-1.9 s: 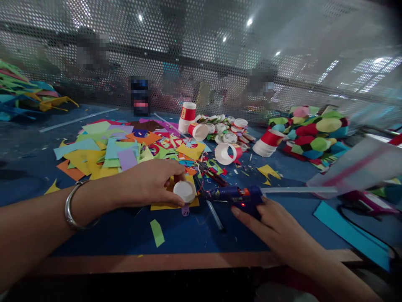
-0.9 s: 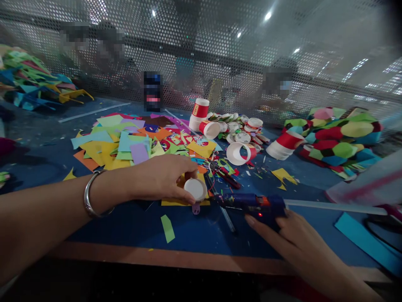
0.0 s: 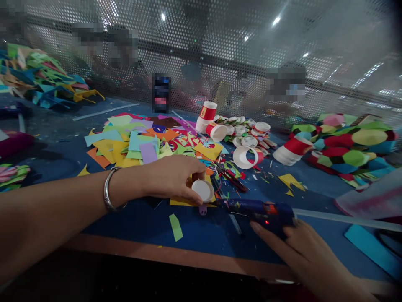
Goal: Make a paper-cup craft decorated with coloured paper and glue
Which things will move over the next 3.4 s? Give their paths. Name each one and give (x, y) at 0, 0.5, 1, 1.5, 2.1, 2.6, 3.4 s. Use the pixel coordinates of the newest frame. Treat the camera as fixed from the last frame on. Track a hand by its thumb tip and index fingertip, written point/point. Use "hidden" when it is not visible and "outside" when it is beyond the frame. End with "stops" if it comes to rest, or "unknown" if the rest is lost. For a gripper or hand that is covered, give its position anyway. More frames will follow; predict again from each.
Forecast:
blue hot glue gun: (264, 212) (265, 210) (262, 201) (253, 188) (244, 181) (246, 182) (273, 196)
left hand: (205, 206)/(199, 185) (204, 205)/(199, 185) (205, 204)/(198, 186) (209, 204)/(199, 186) (205, 205)/(203, 187) (208, 204)/(202, 185) (196, 182)/(193, 167)
right hand: (282, 235)/(251, 227) (282, 234)/(251, 223) (270, 225)/(252, 214) (267, 206)/(245, 201) (258, 195)/(239, 194) (256, 196)/(238, 196) (261, 203)/(254, 213)

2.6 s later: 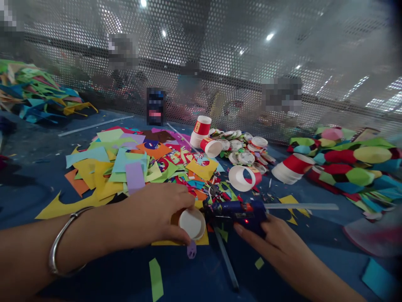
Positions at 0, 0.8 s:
blue hot glue gun: (242, 212) (274, 233)
left hand: (196, 246)/(191, 216) (181, 217)/(181, 194)
right hand: (253, 235)/(234, 229) (260, 243)/(253, 251)

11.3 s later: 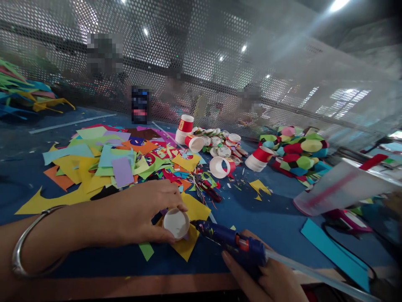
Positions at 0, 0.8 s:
right hand: (237, 249)/(225, 255) (243, 260)/(226, 255)

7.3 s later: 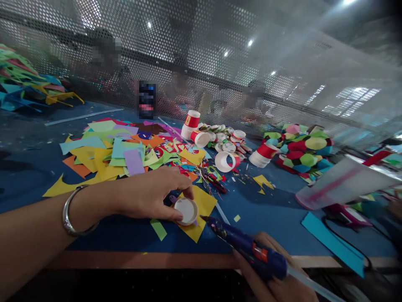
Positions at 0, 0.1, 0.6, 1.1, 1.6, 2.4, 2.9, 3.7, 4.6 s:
white paper cup base with purple trim: (185, 211) (186, 211) (187, 211) (187, 211) (186, 210) (186, 209) (189, 197) (189, 171) (184, 152)
yellow paper square: (195, 212) (196, 212) (196, 212) (197, 212) (196, 210) (197, 209) (200, 193) (201, 166) (193, 144)
blue hot glue gun: (249, 248) (246, 242) (237, 228) (254, 236) (245, 177) (236, 184) (233, 180) (233, 180) hidden
small dark red scissors: (215, 183) (215, 183) (215, 183) (215, 183) (215, 183) (215, 183) hidden hidden (213, 175)
left hand: (183, 220)/(191, 202) (183, 219)/(192, 202) (185, 220)/(192, 203) (184, 214)/(193, 199) (189, 200)/(191, 189) (190, 229)/(192, 201) (188, 210)/(194, 187) (187, 174)/(180, 171) (185, 158)/(182, 152)
right hand: (248, 250)/(237, 255) (244, 246)/(238, 248) (239, 235)/(231, 228) (254, 242)/(242, 243) (246, 179)/(248, 179) (248, 188)/(244, 177) (220, 179)/(220, 175) (213, 160)/(213, 164) (215, 177)/(217, 179)

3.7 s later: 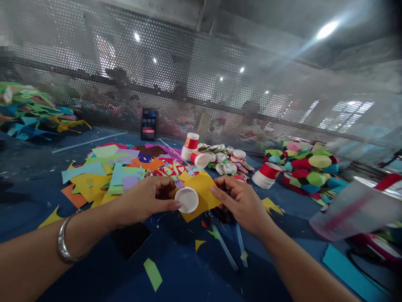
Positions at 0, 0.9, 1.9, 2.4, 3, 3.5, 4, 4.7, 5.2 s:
white paper cup base with purple trim: (187, 200) (181, 180) (178, 178) (180, 179) (184, 186) (186, 188) stops
yellow paper square: (199, 194) (190, 171) (188, 168) (187, 169) (191, 174) (194, 178) stops
small dark red scissors: hidden (213, 201) (216, 194) (211, 187) (205, 189) (208, 191) stops
left hand: (184, 205)/(178, 199) (182, 187)/(180, 179) (182, 184)/(174, 178) (184, 186)/(181, 179) (189, 192)/(186, 183) (190, 195)/(188, 186) (191, 196)/(190, 185) (191, 197)/(188, 187) (191, 198)/(187, 188)
right hand: (212, 188)/(212, 191) (216, 204)/(218, 206) (216, 197)/(217, 191) (213, 187)/(208, 188) (211, 190)/(208, 196) (211, 190)/(207, 196) stops

